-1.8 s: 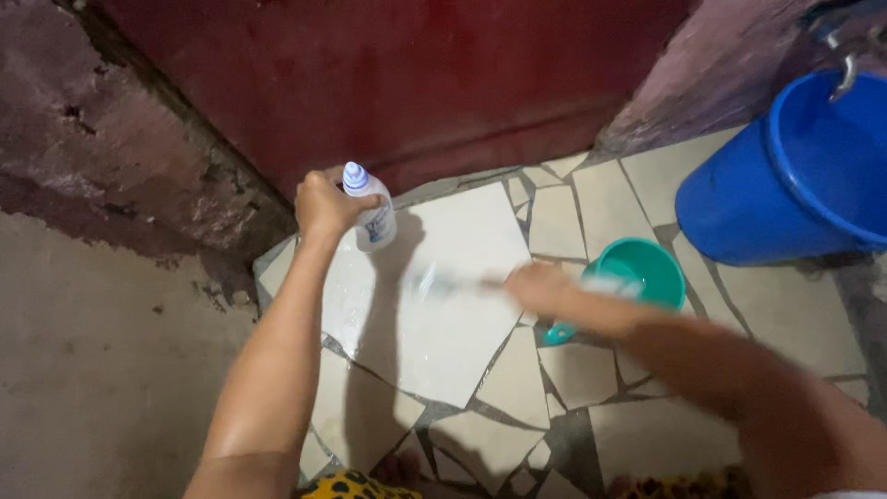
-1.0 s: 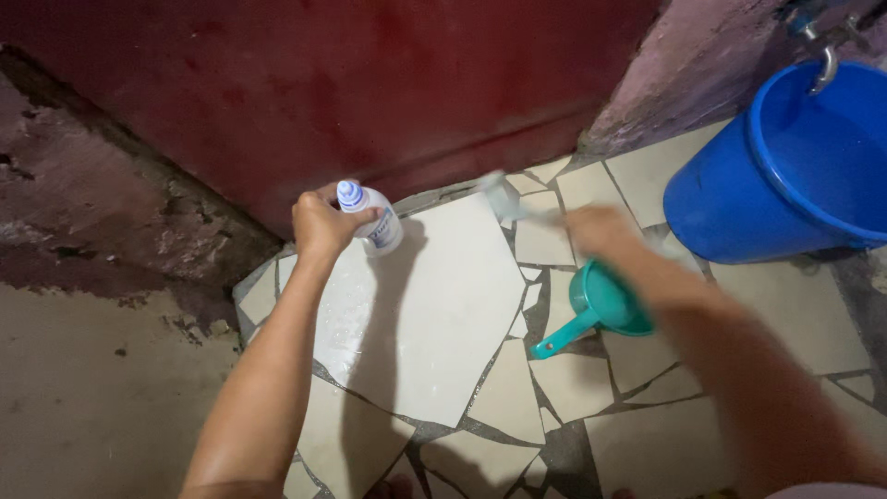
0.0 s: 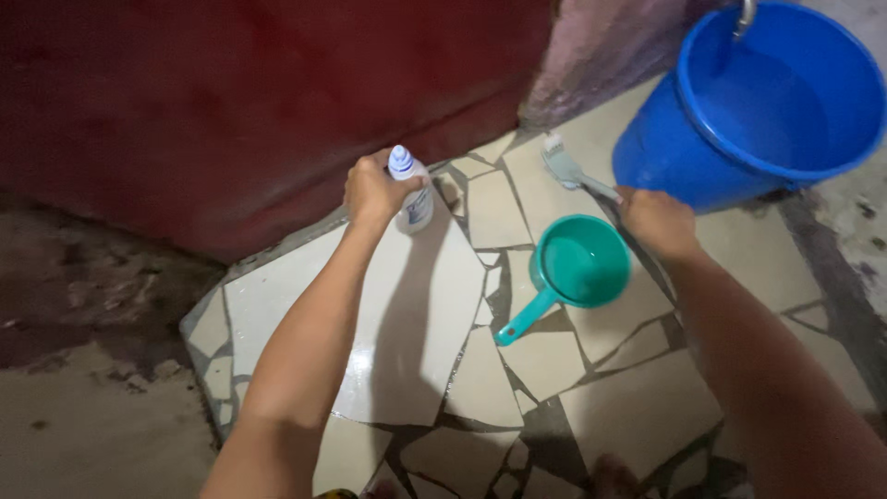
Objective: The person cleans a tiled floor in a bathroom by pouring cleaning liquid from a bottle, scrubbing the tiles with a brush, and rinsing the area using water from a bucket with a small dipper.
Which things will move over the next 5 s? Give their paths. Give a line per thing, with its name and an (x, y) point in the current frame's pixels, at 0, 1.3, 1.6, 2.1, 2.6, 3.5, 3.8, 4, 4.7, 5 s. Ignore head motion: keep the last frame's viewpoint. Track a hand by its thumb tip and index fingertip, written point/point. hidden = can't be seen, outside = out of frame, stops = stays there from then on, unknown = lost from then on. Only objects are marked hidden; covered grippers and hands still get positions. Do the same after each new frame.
white cleaner bottle: (410, 190) (428, 218) stops
gray long-handled scrub brush: (621, 198) (594, 248) (482, 267) (421, 279) (426, 282) (424, 279) (417, 281) (412, 276) stops
teal plastic water dipper: (579, 262) (439, 330) (333, 318) (261, 324) (242, 341) (224, 341) (233, 338) (282, 349) (366, 351) (406, 352)
left hand: (423, 184)/(398, 154) (408, 352)/(389, 342) (320, 365)/(306, 364) (296, 327)/(297, 329) (269, 331)/(267, 334) (232, 361)/(233, 360) (254, 360)/(257, 363) (296, 381)/(295, 380) (336, 416)/(333, 397) (365, 409)/(370, 383)
right hand: (617, 202)/(623, 201) (594, 245)/(598, 236) (479, 281)/(477, 266) (422, 286)/(414, 273) (427, 296)/(415, 279) (425, 290)/(415, 276) (419, 292)/(412, 279) (417, 286)/(416, 274) (405, 288)/(396, 274) (407, 284)/(398, 270)

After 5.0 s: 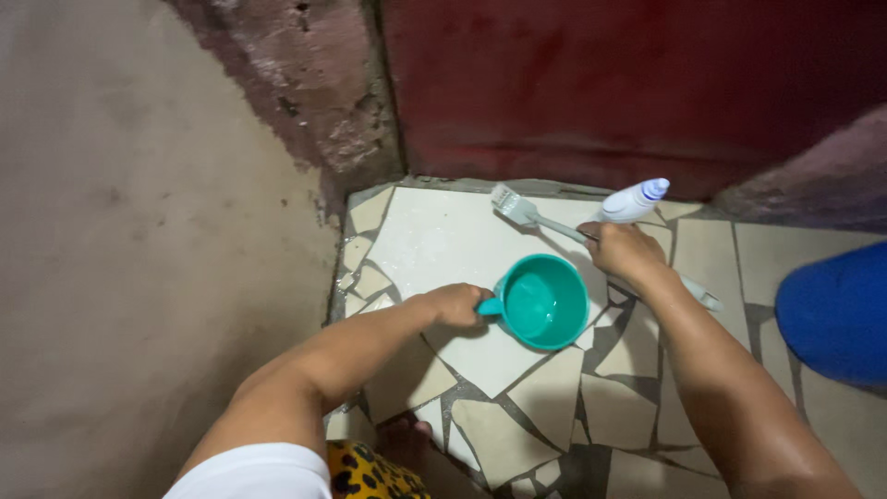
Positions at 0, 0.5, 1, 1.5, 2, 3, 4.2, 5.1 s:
white cleaner bottle: (626, 205) (626, 205) (613, 200) (533, 166) (499, 214) (526, 207) (468, 165) (362, 130)
gray long-handled scrub brush: (590, 241) (602, 259) (610, 262) (621, 258) (618, 249) (484, 261) (513, 234) (495, 235)
teal plastic water dipper: (542, 301) (571, 313) stops
left hand: (483, 323)/(493, 307) (552, 243)/(522, 239) (623, 223)/(603, 175) (553, 167)/(519, 155) (478, 189)/(479, 204) (481, 187)/(493, 188) (489, 164)/(464, 150) (383, 149)/(354, 112)
right hand: (588, 245)/(581, 231) (596, 259)/(593, 248) (604, 263)/(604, 256) (608, 256)/(610, 249) (612, 253)/(609, 236) (508, 246)/(498, 230) (502, 259)/(510, 246) (493, 240)/(484, 232)

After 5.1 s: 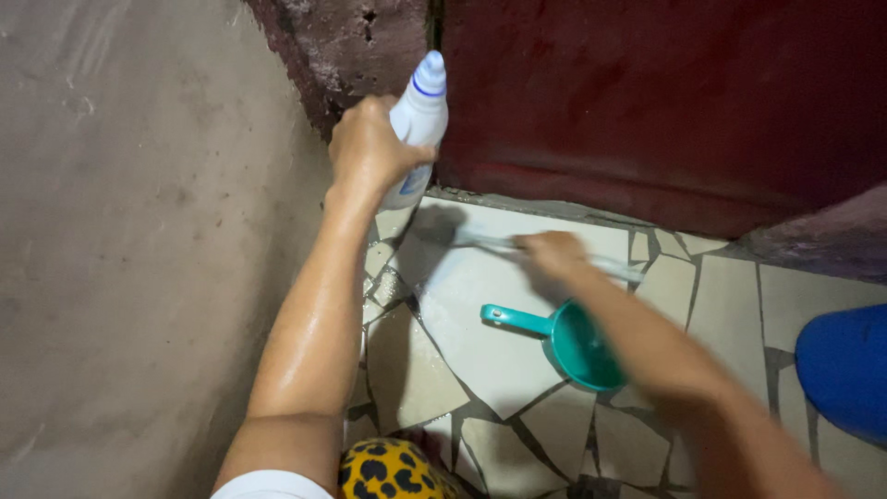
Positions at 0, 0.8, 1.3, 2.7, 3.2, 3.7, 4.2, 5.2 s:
white cleaner bottle: (413, 136) (413, 147) (415, 146) (421, 154) (422, 153) (410, 148) (414, 145) (415, 154)
gray long-handled scrub brush: (527, 251) (491, 265) (456, 325) (688, 251) (537, 232) (580, 226) (466, 285) (550, 258)
left hand: (431, 156)/(405, 115) (421, 170)/(397, 132) (422, 173)/(400, 136) (424, 180)/(400, 139) (423, 183)/(401, 136) (412, 173)/(389, 131) stops
right hand: (525, 256)/(516, 246) (480, 273)/(469, 262) (461, 320)/(444, 308) (698, 269)/(677, 252) (538, 246)/(532, 232) (564, 241)/(556, 226) (469, 292)/(446, 274) (546, 272)/(539, 256)

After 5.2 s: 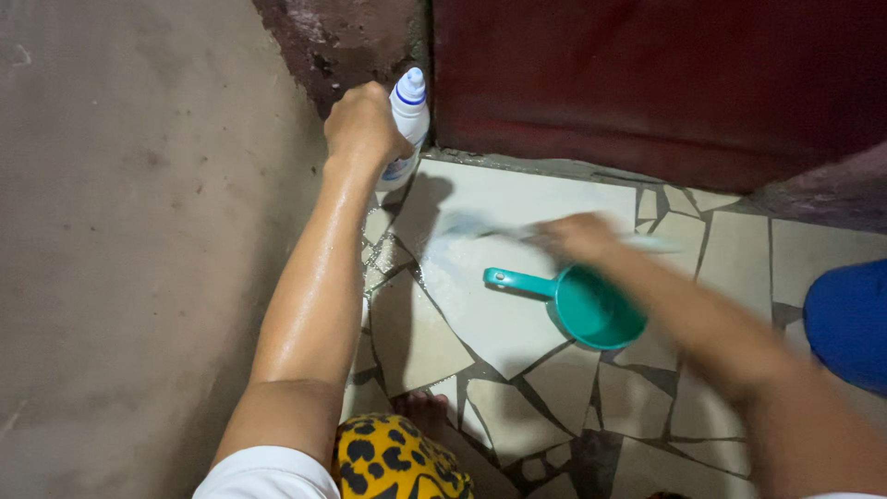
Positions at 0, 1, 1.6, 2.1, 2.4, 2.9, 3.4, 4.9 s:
gray long-handled scrub brush: (552, 234) (608, 213) (447, 220) (421, 279) (434, 326) (454, 301) (489, 258) (668, 219)
right hand: (547, 248)/(540, 233) (594, 217)/(582, 211) (450, 224)/(443, 218) (412, 265)/(414, 260) (438, 325)/(419, 309) (464, 302)/(438, 280) (494, 270)/(477, 254) (663, 227)/(628, 215)

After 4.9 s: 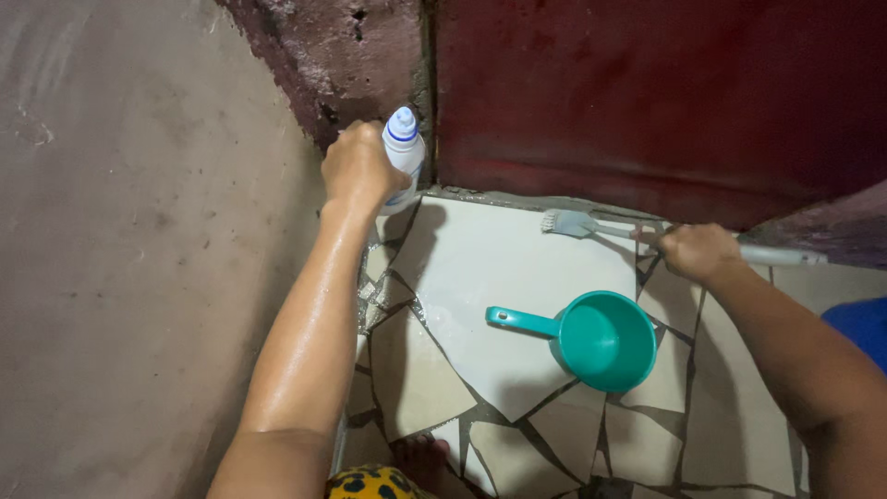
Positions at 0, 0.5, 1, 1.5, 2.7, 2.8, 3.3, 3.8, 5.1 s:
white cleaner bottle: (402, 159) (400, 155) (399, 160) (397, 162) (405, 163) (405, 164) (404, 162) (401, 164) (405, 202)
gray long-handled scrub brush: (664, 238) (499, 212) (484, 248) (536, 268) (479, 233) (453, 250) (459, 279) (474, 303) (723, 336)
left hand: (403, 183)/(381, 141) (400, 174)/(382, 138) (396, 176)/(381, 141) (400, 182)/(378, 141) (407, 178)/(387, 145) (406, 180)/(385, 145) (402, 178)/(383, 148) (408, 179)/(382, 149) (544, 357)/(544, 327)
right hand: (659, 246)/(624, 235) (494, 237)/(480, 216) (485, 259)/(468, 245) (543, 269)/(539, 263) (480, 249)/(470, 239) (462, 262)/(451, 255) (459, 287)/(452, 277) (478, 299)/(454, 290) (721, 344)/(719, 333)

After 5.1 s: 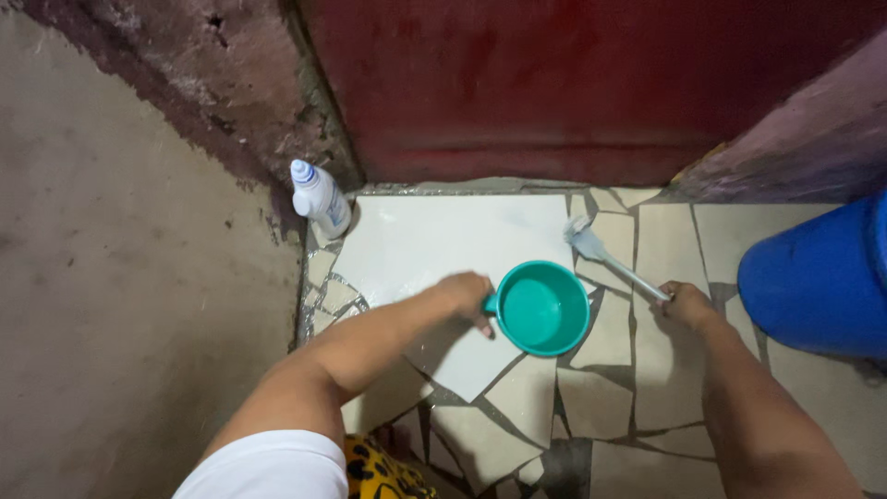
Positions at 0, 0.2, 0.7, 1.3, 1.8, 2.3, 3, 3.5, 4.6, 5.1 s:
gray long-handled scrub brush: (657, 294) (660, 292) (617, 258) (603, 262) (605, 266) (590, 242) (510, 311) (550, 316) (572, 230) (519, 248)
teal plastic water dipper: (541, 308) (549, 312) (449, 219) (434, 224) (402, 195) (423, 185) (441, 197) (458, 210) (444, 198) (423, 201)
left hand: (486, 333)/(485, 306) (495, 329)/(487, 317) (453, 249)/(445, 269) (436, 246)/(425, 260) (396, 213)/(399, 234) (421, 217)/(404, 230) (409, 218)/(388, 229) (414, 201)/(389, 224) (403, 221)/(373, 216) (401, 223)/(374, 225)
right hand: (656, 302)/(654, 292) (658, 303)/(655, 292) (610, 269)/(614, 258) (599, 268)/(600, 262) (600, 272)/(599, 270) (598, 259)/(595, 243) (507, 303)/(525, 307) (540, 311)/(547, 313) (570, 271)/(532, 235) (518, 267)/(486, 246)

